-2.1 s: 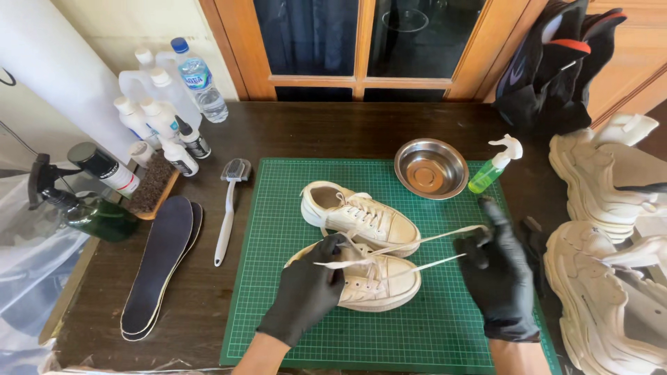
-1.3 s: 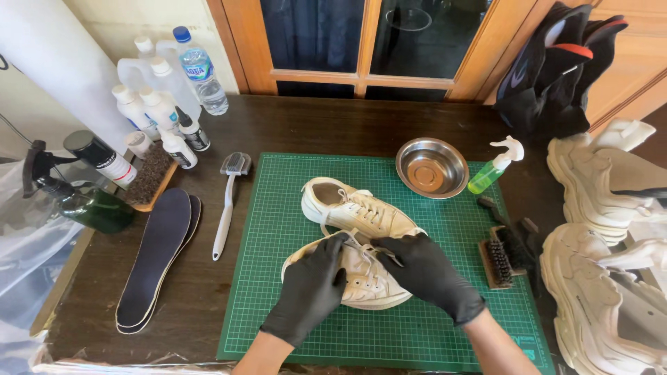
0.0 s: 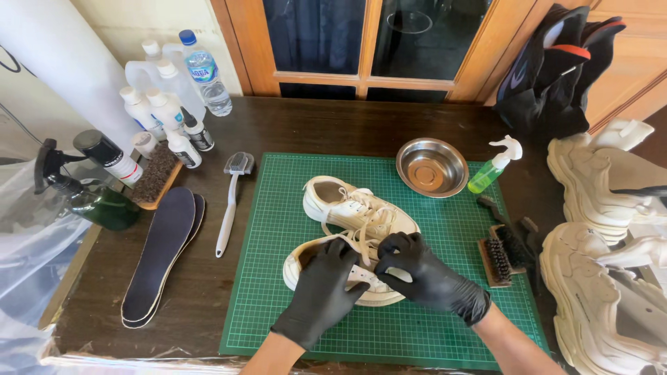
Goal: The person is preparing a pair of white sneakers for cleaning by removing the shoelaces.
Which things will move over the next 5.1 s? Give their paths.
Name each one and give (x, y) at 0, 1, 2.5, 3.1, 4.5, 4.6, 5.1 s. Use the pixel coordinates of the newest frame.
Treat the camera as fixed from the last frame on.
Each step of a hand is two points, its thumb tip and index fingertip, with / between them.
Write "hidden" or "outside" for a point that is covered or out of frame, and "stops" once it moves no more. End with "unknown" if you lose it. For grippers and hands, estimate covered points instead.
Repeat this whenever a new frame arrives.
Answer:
white shoelace: (369, 248) (377, 259) (375, 249) (350, 247) (381, 257) (384, 260) (378, 257)
left hand: (367, 287)/(359, 265) (366, 284)/(355, 262) (371, 281)/(347, 248) (326, 231)/(315, 229) (352, 278)/(348, 231) (374, 273)/(372, 236) (346, 233)/(341, 228)
right hand: (378, 275)/(378, 274) (392, 315)/(400, 308) (390, 232)/(373, 226) (384, 272)/(375, 267) (404, 279)/(417, 250) (407, 284)/(421, 263) (414, 277)/(432, 268)

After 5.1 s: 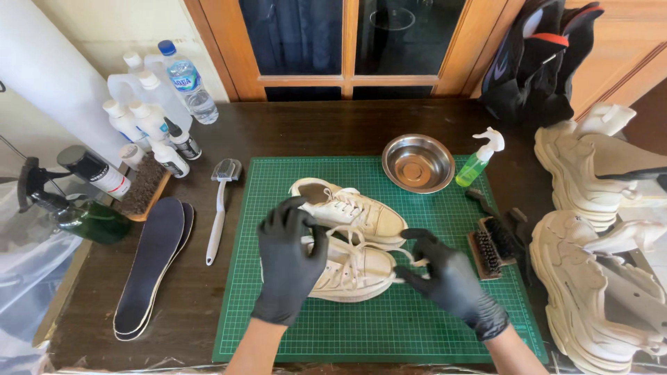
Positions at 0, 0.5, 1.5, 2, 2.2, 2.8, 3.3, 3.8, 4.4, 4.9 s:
white sneaker: (331, 270) (326, 269) (321, 270) (323, 271) (325, 271) (326, 268) (325, 267) (326, 269) (325, 266) (281, 255)
white shoelace: (357, 254) (355, 248) (395, 235) (500, 207) (456, 240) (419, 284) (423, 253) (419, 183) (414, 165) (414, 165)
left hand: (324, 233)/(317, 228) (344, 288)/(337, 239) (344, 284)/(327, 246) (342, 284)/(327, 242) (341, 280)/(329, 240) (340, 279)/(330, 240) (339, 279)/(331, 242) (338, 275)/(331, 244) (331, 282)/(313, 242) (276, 257)/(279, 253)
right hand: (395, 272)/(413, 262) (367, 263)/(366, 239) (446, 210)/(442, 206) (525, 177)/(520, 166) (465, 211)/(467, 202) (427, 282)/(418, 269) (423, 262)/(414, 228) (432, 185)/(421, 178) (362, 196)/(357, 166) (346, 231)/(361, 181)

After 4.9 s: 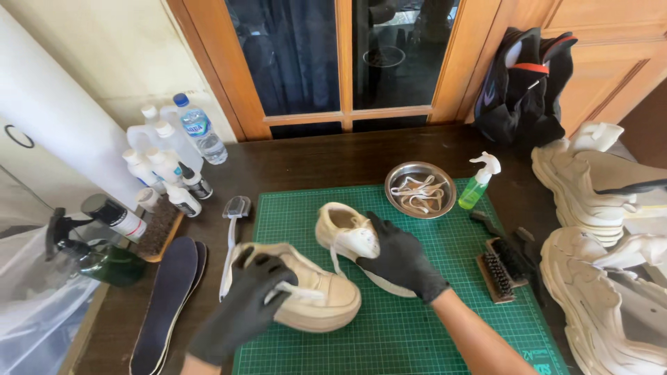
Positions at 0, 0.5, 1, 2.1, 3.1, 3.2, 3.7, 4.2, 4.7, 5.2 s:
white sneaker: (295, 289) (287, 239) stops
white sneaker: (362, 248) (358, 262) (359, 263) (350, 255) (352, 265) (352, 265) (352, 265) (352, 265) (355, 255) (357, 252)
white shoelace: (349, 235) (347, 239) (355, 249) (351, 252) (346, 242) (344, 235) (337, 216) (355, 232) (347, 236) (350, 242)
left hand: (290, 291)/(293, 286) (339, 246)/(338, 224) (341, 246)/(342, 237) (343, 244)/(340, 238) (330, 229)/(331, 219) (318, 220)/(319, 214) (243, 216)/(243, 193) (353, 232)/(352, 207) (344, 241)/(339, 214) (338, 203)/(335, 185)
right hand: (356, 260)/(368, 211) (347, 255)/(364, 216) (381, 233)/(379, 231) (348, 239)/(347, 229) (355, 235)/(355, 236) (359, 225)/(359, 232) (370, 218)/(369, 214) (360, 239)/(358, 216) (353, 236)/(356, 229) (348, 217)/(345, 204)

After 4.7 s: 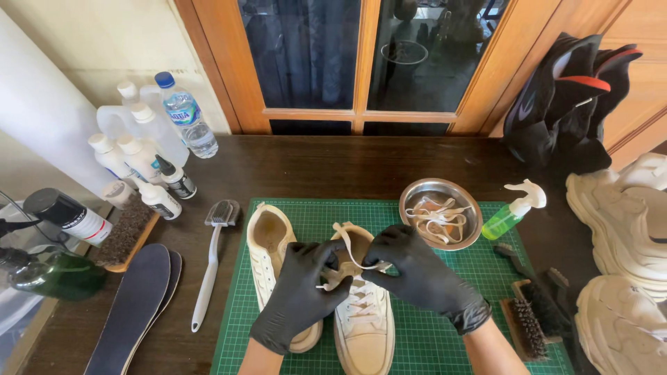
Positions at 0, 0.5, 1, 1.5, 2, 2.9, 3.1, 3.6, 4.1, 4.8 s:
white sneaker: (364, 302) (370, 305) (375, 306) (363, 302) (359, 305) (364, 309) (360, 309) stops
white shoelace: (354, 273) (360, 287) (368, 283) (361, 283) (361, 287) (365, 302) (356, 293) (358, 308) stops
left hand: (351, 281)/(347, 247) (349, 236)/(345, 211) (383, 299)/(365, 259) (358, 287)/(351, 263) (365, 293)/(345, 237) (336, 288)/(344, 257) (329, 279)/(342, 262) (337, 277)/(338, 276) (336, 274)/(336, 277) (343, 302)/(351, 274)
right hand: (362, 276)/(367, 267) (361, 257)/(358, 239) (365, 257)/(364, 241) (365, 281)/(362, 260) (372, 309)/(370, 290) (406, 283)/(406, 265) (344, 288)/(350, 269) (354, 310)/(359, 305) (354, 361)/(372, 359) (373, 308)/(359, 297)

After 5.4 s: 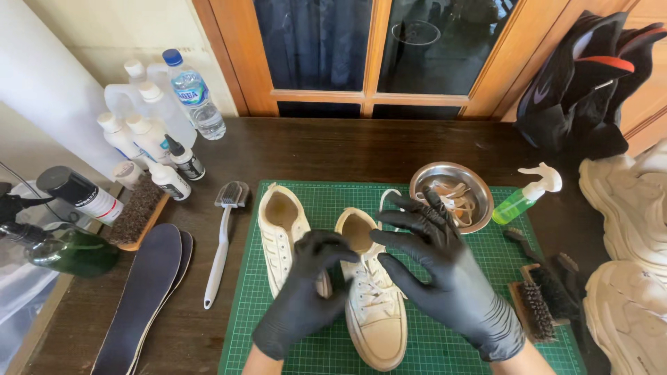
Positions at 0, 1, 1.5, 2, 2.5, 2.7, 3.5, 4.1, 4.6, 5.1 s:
white shoelace: (373, 283) (373, 282) (368, 275) (369, 277) (377, 268) (382, 266) (382, 266) (392, 270) (369, 265) (375, 261)
left hand: (347, 280)/(354, 255) (360, 250)/(363, 236) (353, 266)/(349, 262) (376, 294)/(368, 268) (382, 297)/(375, 262) (381, 294)/(376, 244) (382, 290)/(378, 239) (374, 288)/(373, 242) (357, 263)/(358, 260) (356, 257)/(355, 261)
right hand: (380, 260)/(376, 241) (374, 289)/(371, 274) (372, 281)/(379, 263) (375, 277)/(373, 274) (364, 288)/(402, 282) (384, 271)/(422, 298) (385, 269)/(405, 251) (448, 253)/(439, 244) (372, 270)/(380, 278) (354, 313)/(372, 307)

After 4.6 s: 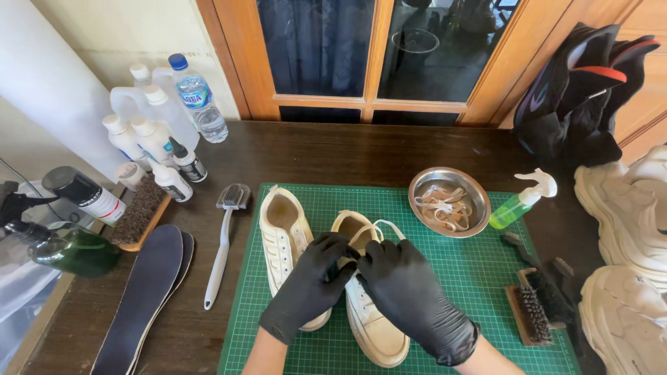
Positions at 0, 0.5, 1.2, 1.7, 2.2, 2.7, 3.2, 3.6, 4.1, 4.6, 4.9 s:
white shoelace: (367, 266) (373, 261) (376, 273) (380, 283) (351, 272) (358, 251) (361, 262) (360, 271) (366, 270) (370, 268) (383, 273)
left hand: (355, 262)/(357, 259) (355, 257)/(354, 260) (355, 253)/(355, 255) (355, 256)/(359, 243) (312, 234)/(296, 210) (346, 256)/(325, 207) (365, 270)/(364, 231) (353, 266)/(368, 238) (365, 262)/(355, 210) (366, 263)/(366, 221) (365, 267)/(368, 231)
right hand: (370, 270)/(377, 278) (352, 312)/(370, 306) unknown

